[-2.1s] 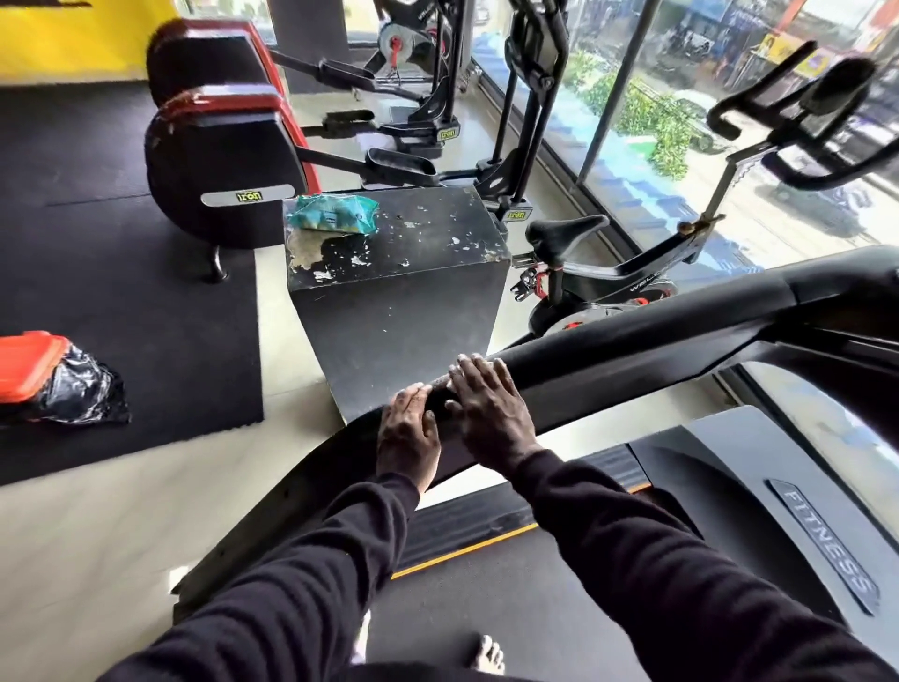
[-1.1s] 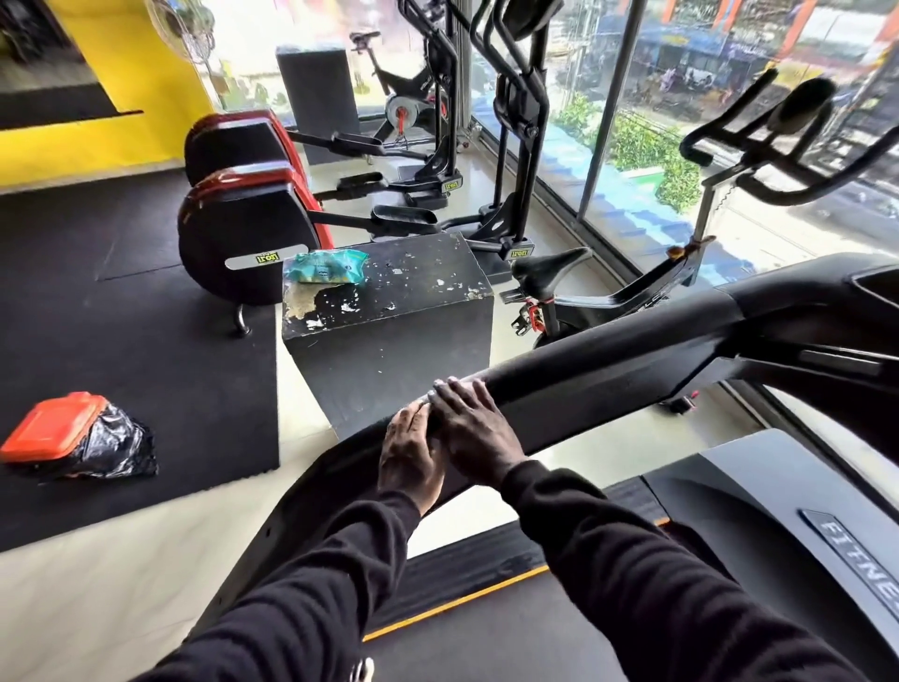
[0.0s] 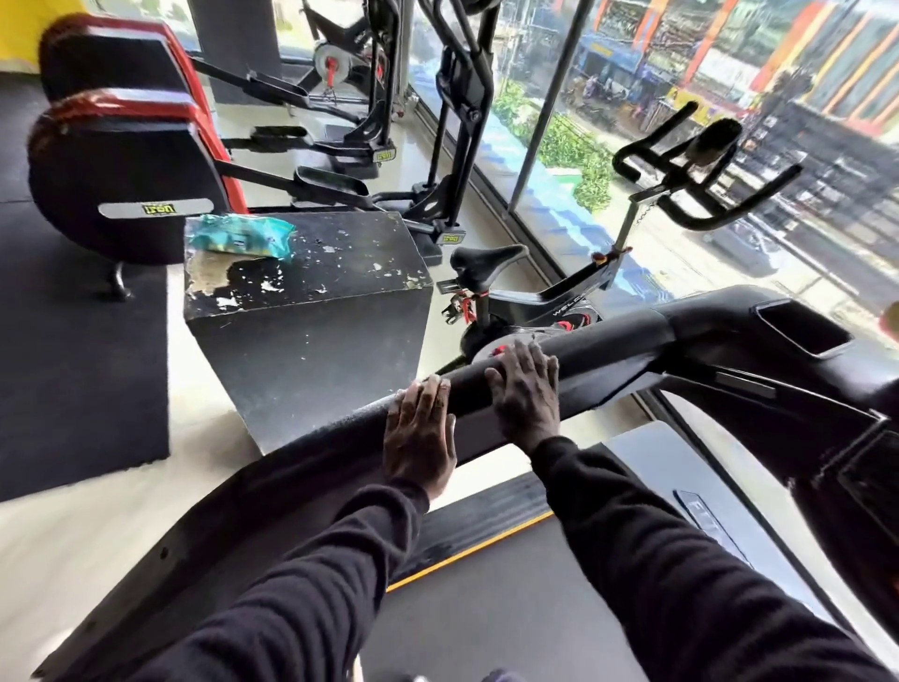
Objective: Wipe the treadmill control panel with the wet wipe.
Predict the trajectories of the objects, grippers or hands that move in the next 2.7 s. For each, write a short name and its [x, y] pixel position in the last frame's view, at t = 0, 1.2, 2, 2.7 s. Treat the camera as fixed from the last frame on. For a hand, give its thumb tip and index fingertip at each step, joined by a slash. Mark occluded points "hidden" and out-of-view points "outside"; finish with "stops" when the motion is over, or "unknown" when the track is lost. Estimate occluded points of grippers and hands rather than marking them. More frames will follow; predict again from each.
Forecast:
left hand: [444, 415]/[439, 386] [520, 381]/[504, 349] [535, 377]/[514, 345] [610, 357]/[594, 322]
right hand: [491, 372]/[504, 354] [569, 363]/[567, 337] [589, 346]/[586, 327] [632, 362]/[618, 335]

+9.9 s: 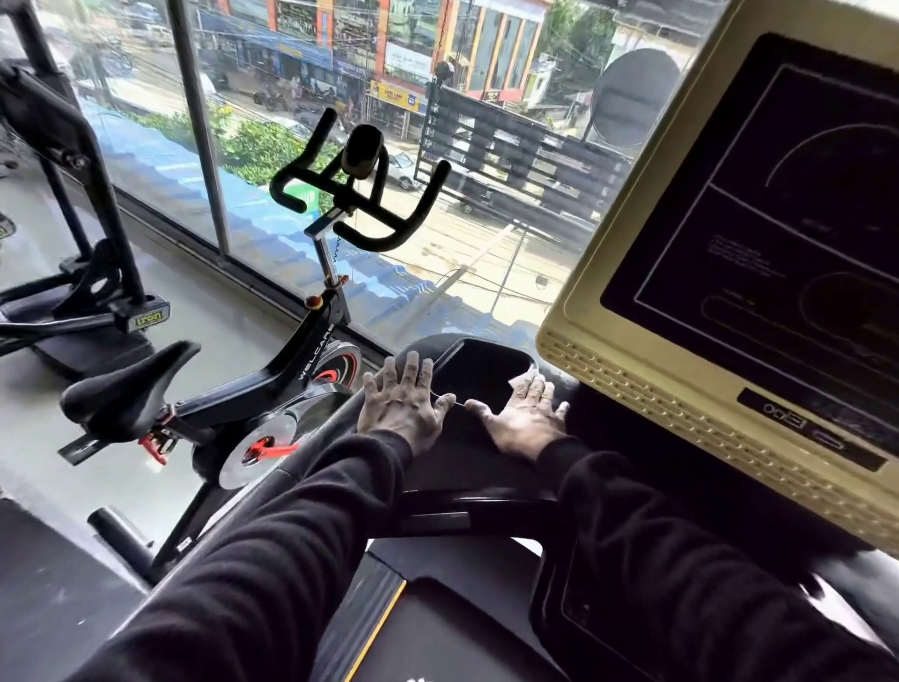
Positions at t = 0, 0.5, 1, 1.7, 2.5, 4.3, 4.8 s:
small white wet wipe: [521, 382] [525, 381] [526, 388] [528, 398] [470, 438] hidden hidden
left hand: [450, 391]/[424, 353] [450, 391]/[425, 352] [448, 391]/[423, 353] [452, 392]/[425, 351] [388, 424]/[372, 384] unknown
right hand: [463, 410]/[529, 383] [473, 400]/[539, 374] [448, 383]/[450, 332] [502, 415]/[526, 393] [471, 436]/[480, 436] unknown

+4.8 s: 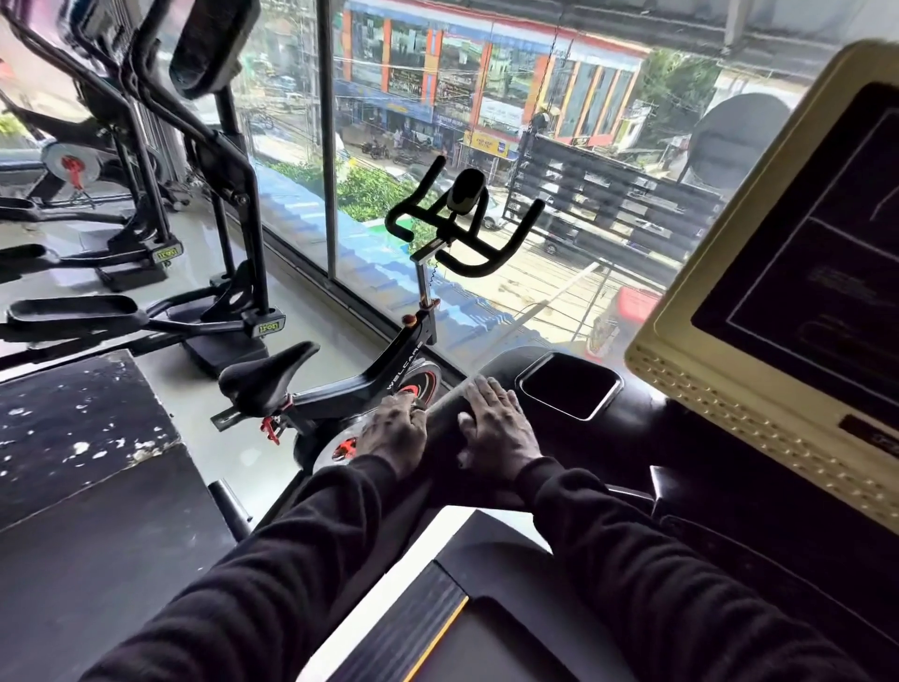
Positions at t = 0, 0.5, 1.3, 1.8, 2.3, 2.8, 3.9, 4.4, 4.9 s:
small white wet wipe: hidden hidden [440, 462] [389, 523] [376, 548] [375, 545] [271, 666] outside outside

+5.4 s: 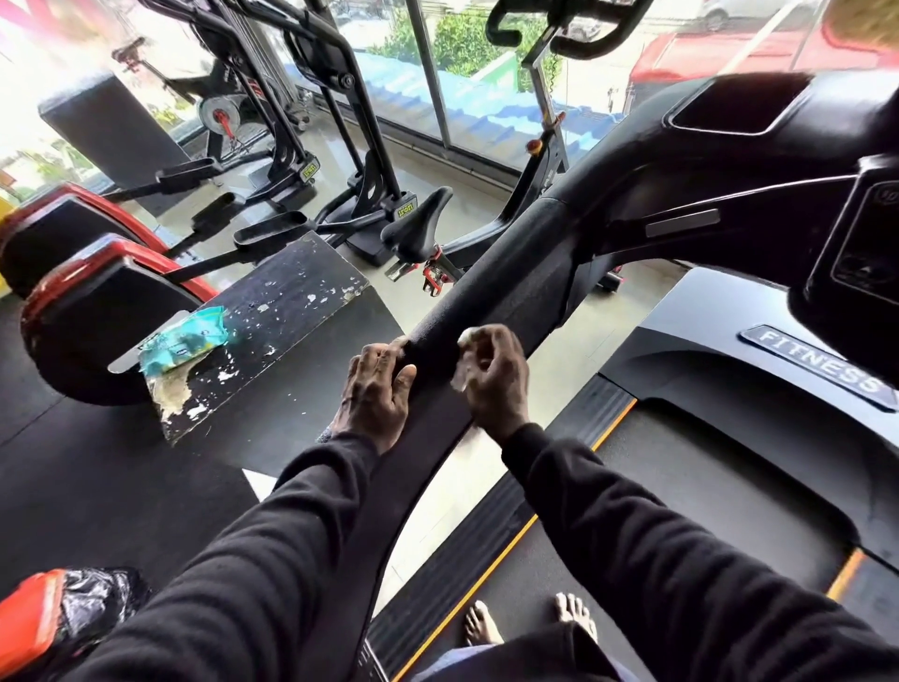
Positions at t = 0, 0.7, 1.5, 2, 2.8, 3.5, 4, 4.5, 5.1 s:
small white wet wipe: [464, 361] [449, 368] [433, 375] [389, 421] [371, 455] [326, 510] [335, 510] [319, 517] [276, 606]
left hand: [408, 366]/[403, 340] [387, 387]/[381, 361] [384, 388]/[380, 364] [372, 410]/[373, 373] [341, 447]/[348, 411] [317, 475]/[328, 438] [305, 495]/[312, 456] [302, 491]/[308, 452] [300, 502]/[312, 458]
right hand: [475, 346]/[468, 337] [416, 420]/[405, 419] [439, 377]/[433, 375] [386, 435]/[377, 433] [369, 466]/[364, 466] [334, 513]/[326, 512] [340, 510]/[335, 507] [324, 519]/[321, 518] [295, 577]/[288, 574]

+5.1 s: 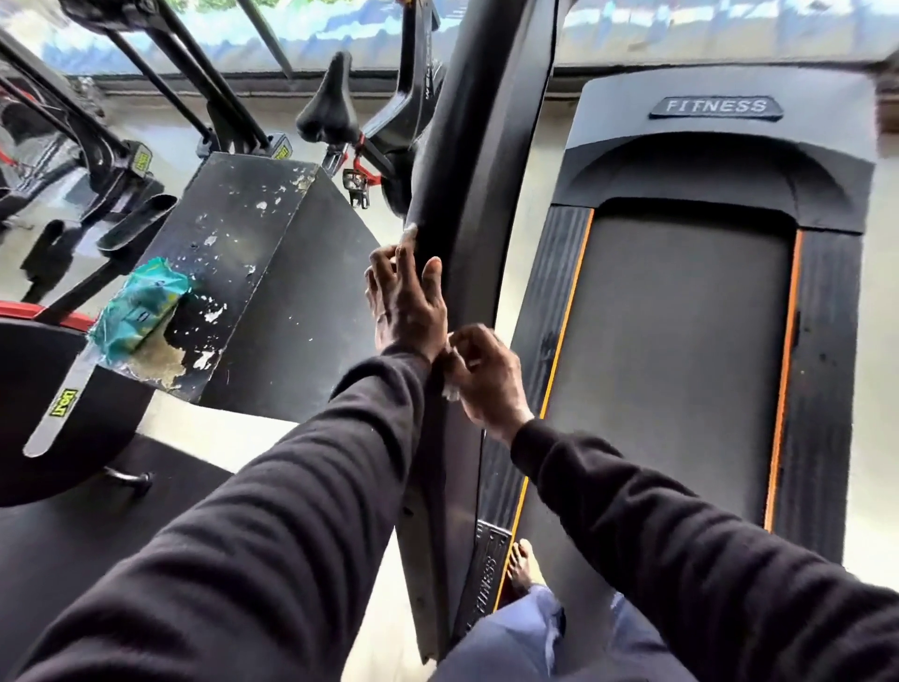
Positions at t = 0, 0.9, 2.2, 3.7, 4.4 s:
small white wet wipe: [449, 382] [428, 446] [452, 439] [474, 397] [483, 383]
left hand: [431, 259]/[412, 231] [430, 330]/[399, 298] [446, 425]/[380, 360] [456, 380]/[402, 318] [455, 376]/[401, 319]
right hand: [451, 352]/[447, 345] [437, 428]/[434, 427] [434, 479]/[446, 435] [463, 419]/[469, 399] [472, 403]/[471, 390]

